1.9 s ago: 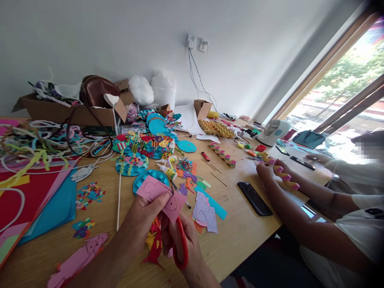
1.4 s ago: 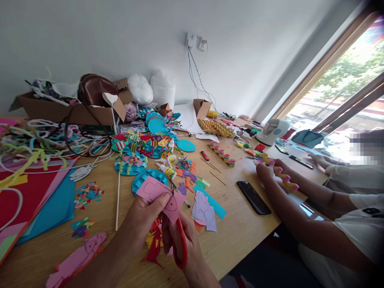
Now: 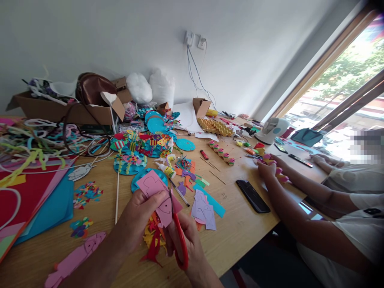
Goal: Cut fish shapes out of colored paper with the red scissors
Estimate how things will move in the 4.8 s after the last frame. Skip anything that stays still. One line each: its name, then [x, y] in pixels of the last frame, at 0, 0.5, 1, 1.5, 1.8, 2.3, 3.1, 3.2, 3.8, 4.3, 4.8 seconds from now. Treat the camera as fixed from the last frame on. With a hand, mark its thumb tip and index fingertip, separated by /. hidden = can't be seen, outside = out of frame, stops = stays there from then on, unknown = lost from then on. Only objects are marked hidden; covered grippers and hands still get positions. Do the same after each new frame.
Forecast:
right hand: [169, 217]/[165, 235] [169, 218]/[168, 240] [168, 221]/[167, 240] [167, 222]/[168, 242] [166, 223]/[167, 242] [166, 221]/[169, 243] [167, 222]/[171, 244] [167, 222]/[170, 245] [167, 221]/[170, 243] [167, 221]/[173, 243] [169, 219]/[169, 239]

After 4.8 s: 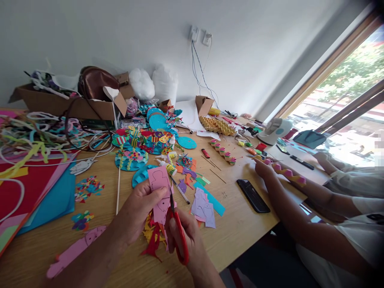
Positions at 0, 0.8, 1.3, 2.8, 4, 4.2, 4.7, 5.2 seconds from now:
pink paper with fish outline: [160, 194] [162, 194] [161, 195] [162, 196] [162, 198] [161, 196] [161, 195] [163, 202]
left hand: [172, 187]/[171, 189] [174, 189]/[172, 192] [175, 188]/[171, 193] [175, 190]/[171, 196] [178, 196]/[172, 199] [176, 193]/[172, 197] [173, 187]/[171, 191] [177, 192]/[173, 196]
right hand: [170, 216]/[169, 235] [171, 216]/[170, 235] [171, 215]/[170, 236] [173, 217]/[178, 236] [172, 218]/[175, 238] [172, 218]/[176, 239] [170, 220]/[175, 240] [173, 219]/[171, 238]

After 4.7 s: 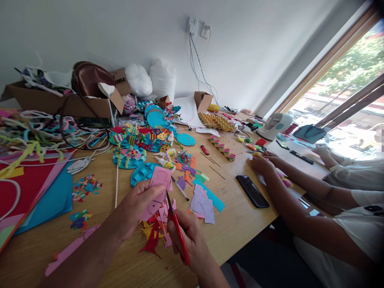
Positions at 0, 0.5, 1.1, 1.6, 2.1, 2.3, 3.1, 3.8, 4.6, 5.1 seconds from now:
red scissors: [175, 219] [176, 219] [177, 219] [178, 218] [178, 218] [178, 218] [178, 219] [178, 220] [181, 223] [182, 225]
pink paper with fish outline: [158, 193] [160, 199] [162, 202] [163, 201] [164, 202] [163, 203] [164, 204] [164, 206] [164, 210] [165, 212]
left hand: [170, 185]/[168, 189] [174, 189]/[170, 194] [177, 192]/[170, 200] [175, 191]/[170, 198] [175, 190]/[170, 197] [176, 191]/[171, 198] [175, 193]/[168, 204] [176, 196]/[171, 203] [176, 200]/[172, 209] [179, 200]/[173, 207]
right hand: [168, 218]/[174, 238] [170, 217]/[169, 236] [170, 216]/[168, 234] [172, 215]/[170, 235] [172, 215]/[170, 234] [172, 216]/[172, 236] [173, 215]/[172, 233] [173, 216]/[173, 235] [175, 219]/[179, 239] [178, 221]/[178, 241]

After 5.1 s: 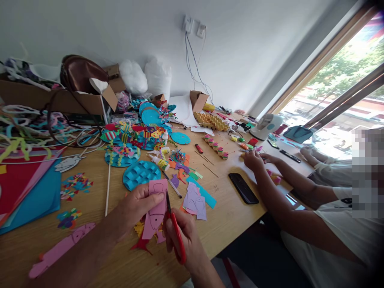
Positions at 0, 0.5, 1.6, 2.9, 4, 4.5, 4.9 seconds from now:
red scissors: [173, 220] [173, 219] [179, 202] [160, 202] [163, 205] [163, 206] [169, 208]
pink paper with fish outline: [155, 208] [157, 207] [161, 181] [139, 170] [143, 173] [143, 173] [144, 177]
left hand: [169, 196]/[164, 203] [170, 196]/[167, 202] [163, 183]/[164, 184] [150, 171]/[144, 184] [156, 175]/[149, 190] [157, 176]/[149, 191] [136, 161]/[145, 164]
right hand: [168, 216]/[169, 236] [168, 213]/[171, 235] [174, 194]/[171, 214] [149, 195]/[156, 215] [157, 200]/[162, 222] [155, 202]/[163, 223] [160, 204]/[172, 218]

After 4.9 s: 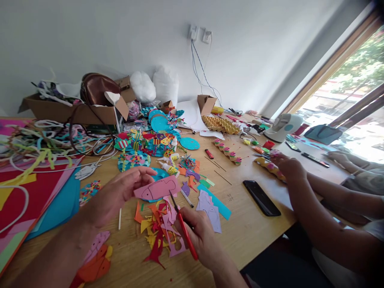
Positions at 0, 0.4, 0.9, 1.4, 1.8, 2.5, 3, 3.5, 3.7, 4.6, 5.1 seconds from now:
red scissors: [181, 222] [183, 226] [184, 224] [185, 226] [189, 234] [192, 255] [191, 253] [189, 245] [188, 244] [186, 238] [186, 238]
pink paper with fish outline: [156, 189] [154, 198] [162, 201] [166, 208] [174, 215] [181, 216] [179, 216] [175, 218] [175, 220] [172, 225] [172, 230]
left hand: [148, 173]/[157, 174] [170, 189]/[168, 193] [174, 185]/[170, 186] [179, 190]/[172, 192] [179, 194]/[171, 198] [182, 194]/[175, 202] [180, 195]/[172, 204] [179, 195]/[172, 202] [180, 196]/[172, 204] [180, 200]/[169, 209] [182, 206]/[172, 212]
right hand: [172, 217]/[185, 232] [172, 222]/[188, 237] [177, 221]/[179, 239] [179, 222]/[177, 239] [178, 220]/[164, 237] [179, 219]/[169, 237] [178, 220]/[170, 240] [176, 220]/[170, 243] [176, 219]/[171, 242] [176, 223]/[175, 246] [176, 225]/[177, 249]

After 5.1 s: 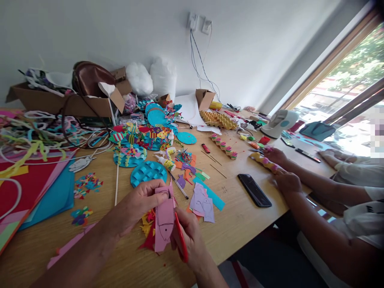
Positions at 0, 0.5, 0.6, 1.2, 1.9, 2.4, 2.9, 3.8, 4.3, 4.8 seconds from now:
red scissors: [178, 226] [176, 226] [176, 224] [176, 226] [177, 227] [177, 228] [178, 229] [183, 212] [175, 207] [176, 206]
pink paper with fish outline: [164, 218] [159, 219] [158, 218] [157, 220] [152, 222] [150, 223] [151, 223] [160, 191] [151, 180] hidden
left hand: [175, 195]/[165, 201] [173, 197]/[169, 203] [173, 196]/[169, 203] [171, 197]/[166, 204] [168, 202]/[164, 207] [169, 204]/[164, 205] [168, 205]/[165, 207] [167, 186]/[168, 193] [171, 175]/[166, 185] unknown
right hand: [169, 213]/[170, 236] [167, 217]/[175, 237] [167, 217]/[175, 237] [170, 220]/[173, 239] [169, 223]/[181, 242] [168, 224]/[179, 242] [168, 225]/[182, 240] [178, 204]/[176, 224] [170, 199]/[167, 219] [170, 198]/[167, 215]

